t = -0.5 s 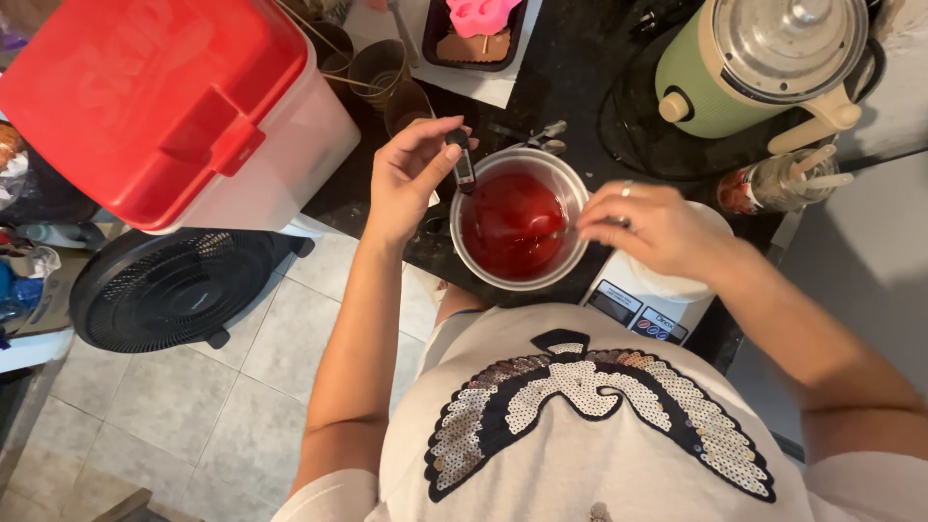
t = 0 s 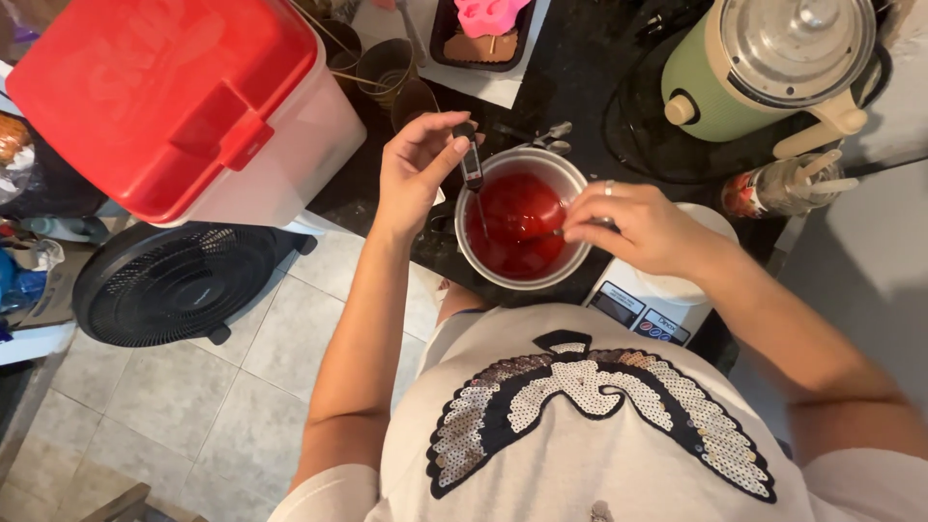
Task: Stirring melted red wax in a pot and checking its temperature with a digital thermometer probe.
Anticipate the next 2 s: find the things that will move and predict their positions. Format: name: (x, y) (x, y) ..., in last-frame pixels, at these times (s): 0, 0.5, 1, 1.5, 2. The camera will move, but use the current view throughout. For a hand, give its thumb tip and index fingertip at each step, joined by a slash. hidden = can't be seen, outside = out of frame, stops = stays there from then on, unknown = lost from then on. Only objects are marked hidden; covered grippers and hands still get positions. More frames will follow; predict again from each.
metal stirring spoon: (560, 232) (556, 186) (549, 185) (550, 265) (558, 257)
right hand: (563, 233)/(568, 231) (565, 191)/(569, 188) (554, 190)/(557, 186) (559, 262)/(563, 265) (563, 256)/(565, 250)

